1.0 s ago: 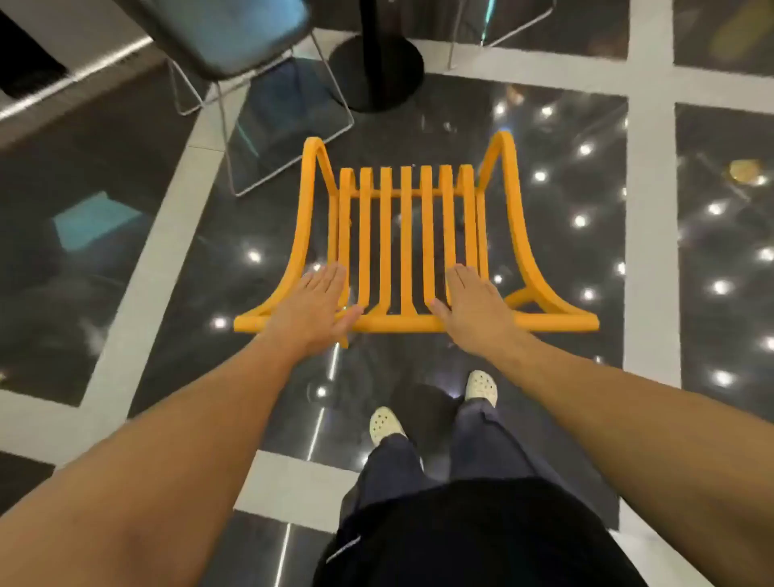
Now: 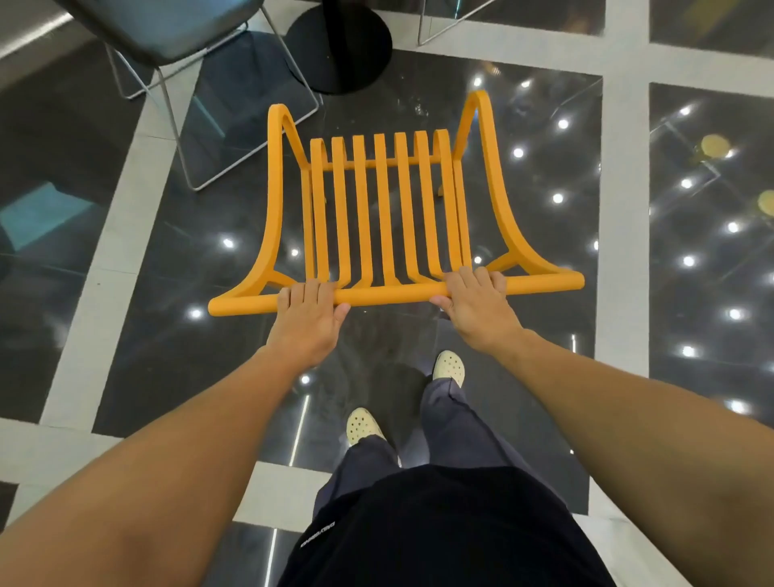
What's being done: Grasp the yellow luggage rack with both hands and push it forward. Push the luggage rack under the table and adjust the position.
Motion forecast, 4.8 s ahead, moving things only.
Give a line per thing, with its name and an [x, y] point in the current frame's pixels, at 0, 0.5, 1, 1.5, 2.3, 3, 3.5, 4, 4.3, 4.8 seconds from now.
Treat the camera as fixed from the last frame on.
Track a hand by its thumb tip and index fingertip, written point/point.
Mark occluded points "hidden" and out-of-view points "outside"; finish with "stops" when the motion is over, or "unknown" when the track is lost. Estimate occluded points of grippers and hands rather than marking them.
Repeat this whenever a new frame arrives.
yellow slatted chair (luggage rack): [387, 220] [433, 124] [440, 14] outside outside outside outside stops
left hand: [344, 305]/[323, 298] [395, 204]/[370, 206] [422, 91]/[404, 93] [457, 24]/[440, 23] outside outside outside outside outside outside
right hand: [436, 296]/[454, 287] [481, 194]/[492, 189] [500, 77]/[505, 76] outside outside outside outside outside outside outside

